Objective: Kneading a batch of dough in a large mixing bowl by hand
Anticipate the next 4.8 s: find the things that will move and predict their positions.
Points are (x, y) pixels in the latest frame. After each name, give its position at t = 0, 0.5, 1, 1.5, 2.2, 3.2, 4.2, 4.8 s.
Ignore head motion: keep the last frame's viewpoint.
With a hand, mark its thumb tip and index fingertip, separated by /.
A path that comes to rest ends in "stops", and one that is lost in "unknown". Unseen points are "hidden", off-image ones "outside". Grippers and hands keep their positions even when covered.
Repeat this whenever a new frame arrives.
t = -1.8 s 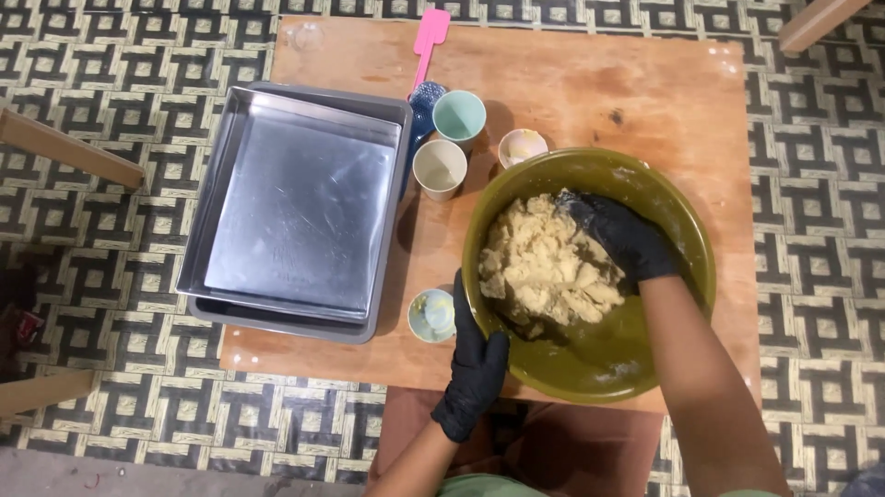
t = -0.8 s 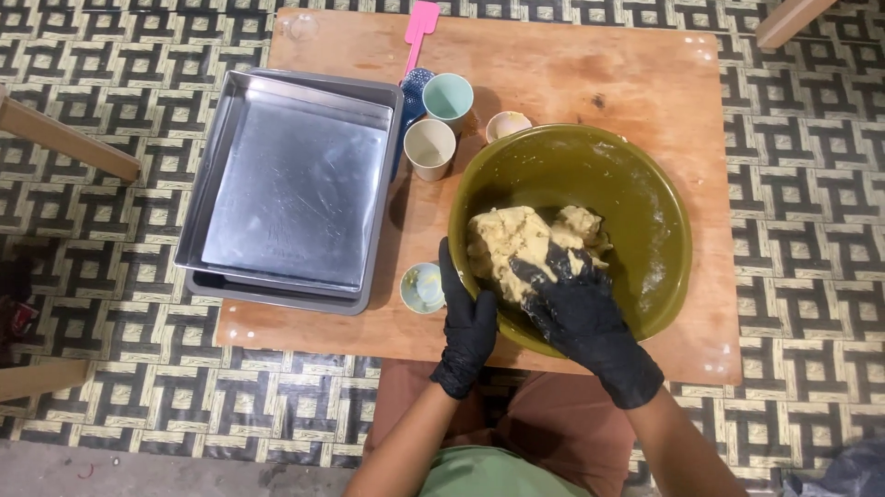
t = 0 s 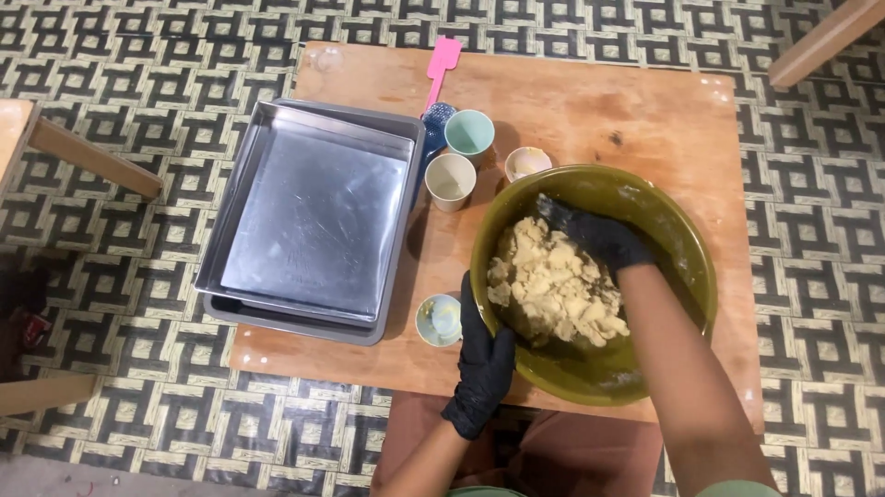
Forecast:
large mass of pale dough: (553, 283) (560, 303) (567, 312) (561, 295) (563, 305) (570, 302) (570, 302) (569, 286)
right hand: (537, 228)/(534, 206) (537, 287)/(540, 275) (555, 341)/(553, 288) (556, 294)/(535, 257) (592, 300)/(591, 250) (654, 284)/(660, 263) (649, 276)/(661, 271) (532, 316)/(526, 275)

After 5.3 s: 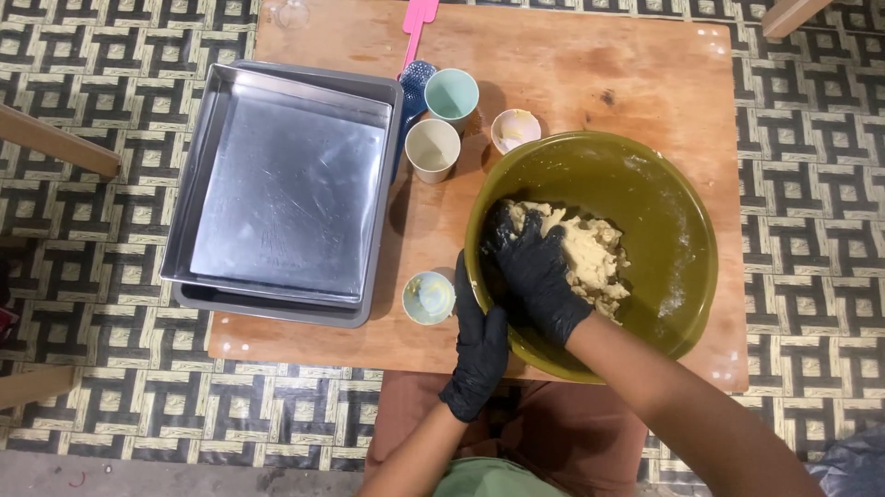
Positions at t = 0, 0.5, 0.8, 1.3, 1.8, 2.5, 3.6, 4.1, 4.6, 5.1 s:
large mass of pale dough: (570, 258) (560, 263) (591, 256) (573, 275) (557, 268) (556, 257) (553, 251) (553, 256) (542, 256) (543, 255)
right hand: (502, 256)/(496, 221) (522, 241)/(543, 178) (582, 256)/(590, 225) (580, 302)/(552, 258) (525, 265)/(514, 234) (511, 240)/(504, 231) (532, 262)/(516, 250) (538, 318)/(522, 257) (590, 274)/(565, 235) (564, 300)/(546, 241)

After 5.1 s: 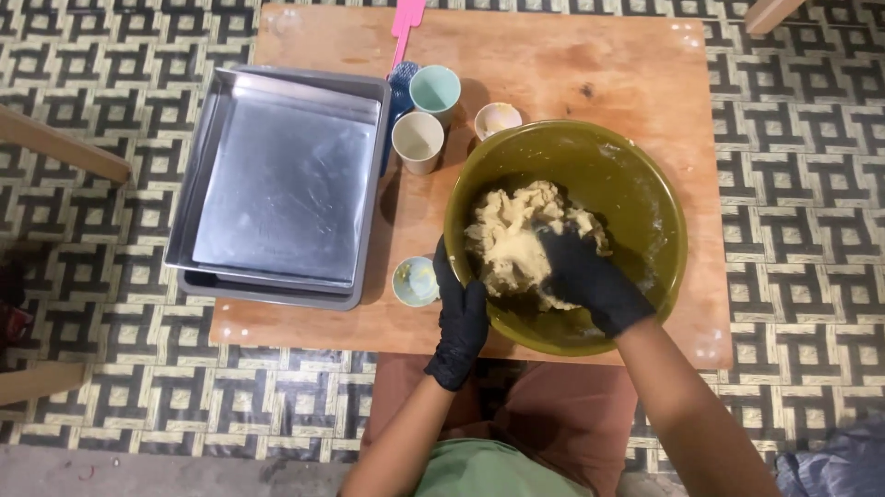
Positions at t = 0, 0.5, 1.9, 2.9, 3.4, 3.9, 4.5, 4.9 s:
right hand: (551, 284)/(531, 228) (531, 250)/(527, 207) (567, 221)/(578, 200) (589, 215)/(583, 195) (592, 213)/(583, 191) (571, 220)/(575, 191) (547, 213)/(568, 187) (553, 211)/(562, 188)

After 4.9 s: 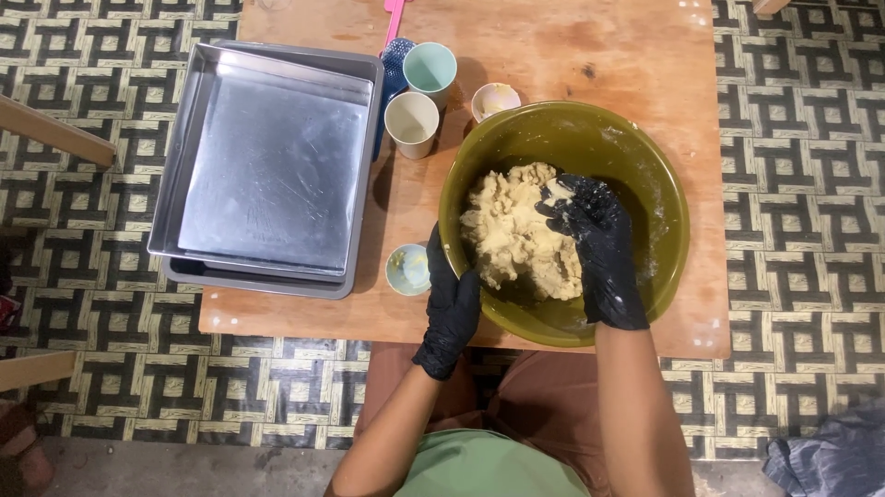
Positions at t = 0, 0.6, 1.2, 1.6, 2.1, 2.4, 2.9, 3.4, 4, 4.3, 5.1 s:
small piece of pale dough: (557, 192) (558, 190) (557, 191) hidden hidden hidden (573, 187) (599, 213) (583, 197) (589, 203) (607, 219)
right hand: (558, 198)/(568, 174) (558, 197)/(568, 187) (557, 202)/(568, 190) (559, 200)/(563, 186) (549, 221)/(562, 195) (550, 228)/(557, 207) (586, 197)/(592, 178) (612, 197)/(608, 184) (612, 183)/(598, 174) (619, 191)/(610, 201) (648, 189)/(629, 189)

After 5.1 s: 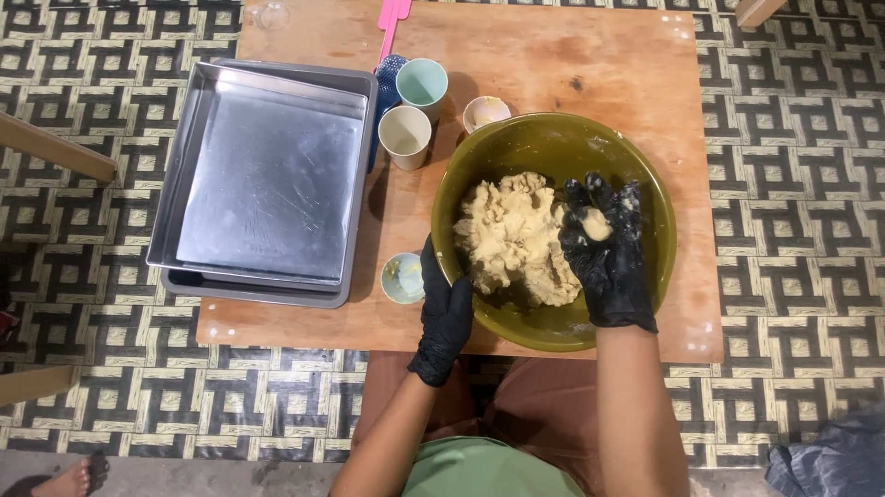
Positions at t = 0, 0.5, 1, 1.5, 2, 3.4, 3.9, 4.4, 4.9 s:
small piece of pale dough: (595, 224) (560, 206) (579, 204) (597, 201) (587, 216) hidden (582, 192) (580, 195) (574, 195)
right hand: (633, 194)/(615, 194) (538, 226)/(559, 181) (626, 202)/(617, 235) (623, 191)/(613, 179) (591, 202)/(579, 185) (627, 194)/(612, 214) (598, 189)/(592, 173) (578, 188)/(587, 172) (573, 195)/(581, 179)

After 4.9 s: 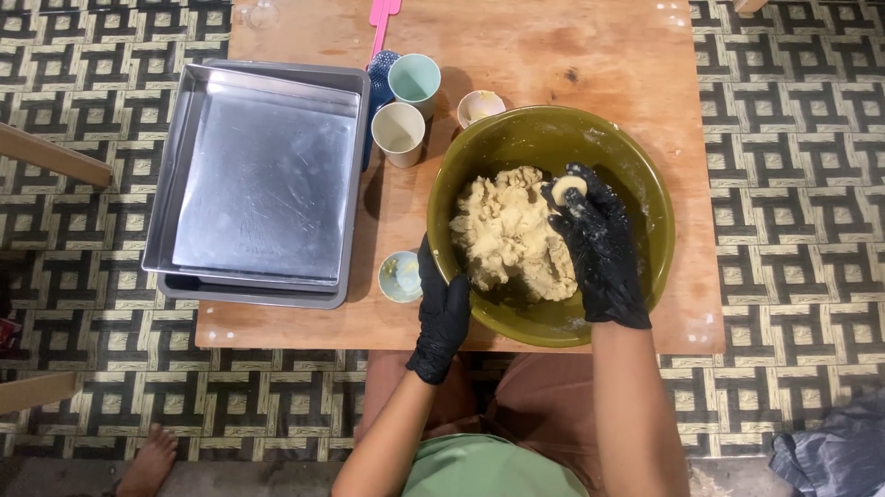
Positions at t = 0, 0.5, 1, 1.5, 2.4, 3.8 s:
right hand: (567, 189)/(575, 173) (592, 183)/(587, 174) (593, 180)/(587, 171) (569, 187)/(578, 174) (551, 200)/(573, 178) (579, 187)/(585, 168)

